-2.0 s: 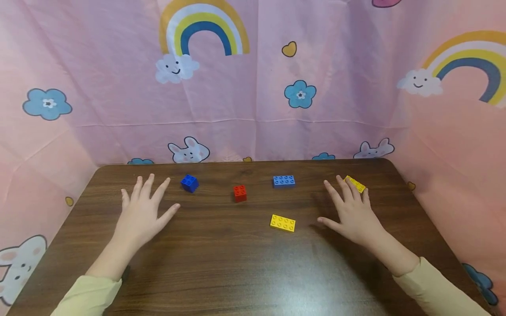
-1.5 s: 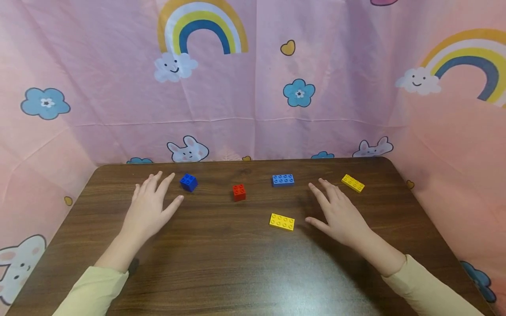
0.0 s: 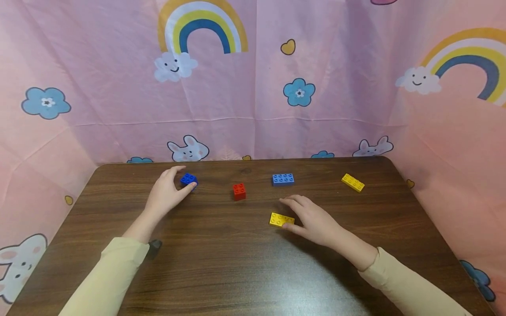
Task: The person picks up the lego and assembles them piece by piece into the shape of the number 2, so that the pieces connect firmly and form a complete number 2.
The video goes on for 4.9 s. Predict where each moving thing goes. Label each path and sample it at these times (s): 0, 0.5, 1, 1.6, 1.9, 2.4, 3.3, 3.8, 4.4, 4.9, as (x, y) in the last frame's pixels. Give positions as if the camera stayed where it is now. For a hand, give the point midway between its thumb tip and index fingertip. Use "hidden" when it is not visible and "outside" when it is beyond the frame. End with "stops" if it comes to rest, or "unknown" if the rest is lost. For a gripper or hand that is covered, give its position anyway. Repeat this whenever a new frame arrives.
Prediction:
dark blue square lego brick: (189, 182) (189, 182) (189, 181) (189, 181) (189, 181) (188, 181) (195, 186) (204, 191) (215, 198) (229, 205)
flat yellow lego plate: (282, 220) (282, 220) (281, 220) (280, 220) (276, 223) (266, 226) (261, 226) stops
left hand: (182, 175) (183, 177) (183, 178) (182, 179) (181, 180) (181, 180) (186, 182) (194, 188) (207, 194) (221, 200)
right hand: (273, 213) (274, 217) (274, 221) (273, 223) (268, 225) (259, 227) stops

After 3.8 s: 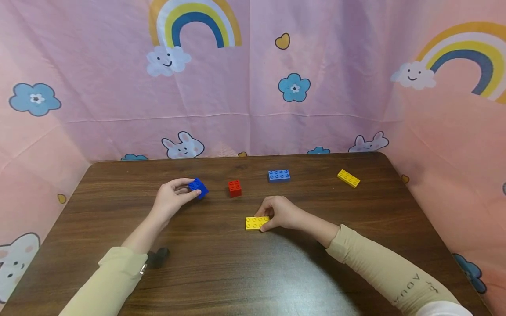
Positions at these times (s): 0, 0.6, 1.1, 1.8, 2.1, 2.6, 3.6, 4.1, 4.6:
dark blue square lego brick: (198, 189) (211, 196) (224, 202) (241, 208) (246, 211) (249, 214) (250, 218) stops
left hand: (189, 185) (203, 191) (216, 198) (234, 205) (239, 208) (242, 212) (243, 218) (245, 219) (246, 221)

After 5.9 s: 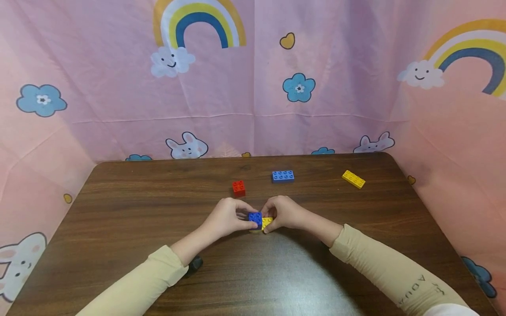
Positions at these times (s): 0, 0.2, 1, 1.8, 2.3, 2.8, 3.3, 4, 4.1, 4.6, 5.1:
right hand: (255, 225) (255, 225) (255, 225) (257, 219) (258, 204) (264, 187) (271, 175) (276, 171) (276, 172) stops

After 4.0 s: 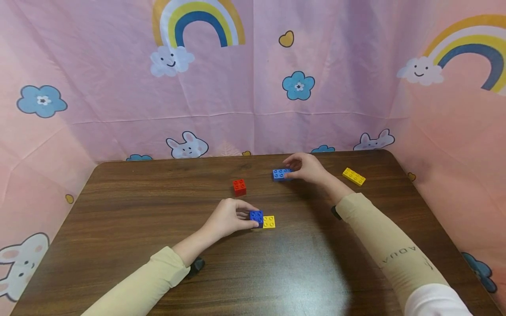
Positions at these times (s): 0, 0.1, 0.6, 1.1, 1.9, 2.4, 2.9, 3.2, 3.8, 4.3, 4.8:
light blue long lego brick: (283, 175) (283, 175) (283, 175) (283, 175) (283, 174) (284, 172) (280, 171) (276, 171) (273, 173) (274, 179) (274, 187)
right hand: (277, 169) (277, 170) (276, 172) (277, 174) (277, 174) (278, 172) (273, 172) (269, 172) (266, 173) (267, 179) (266, 188)

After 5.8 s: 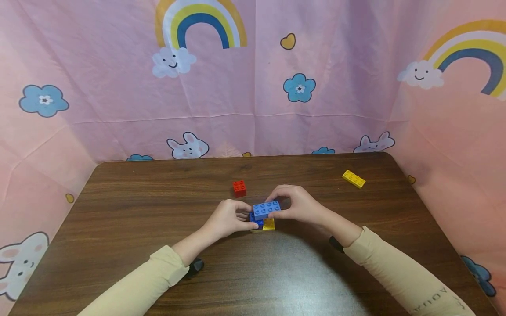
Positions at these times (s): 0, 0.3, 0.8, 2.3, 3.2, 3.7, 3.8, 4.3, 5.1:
right hand: (258, 210) (257, 211) (256, 214) (252, 218) (252, 218) (249, 218) stops

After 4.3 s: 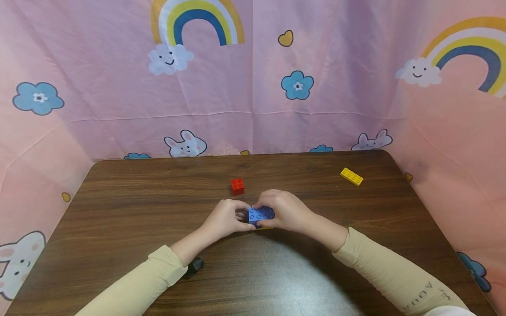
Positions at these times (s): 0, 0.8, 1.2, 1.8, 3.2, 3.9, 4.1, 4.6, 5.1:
right hand: (247, 217) (245, 217) (243, 217) (243, 217) (245, 217) (253, 217) (257, 217) (260, 217) (261, 217)

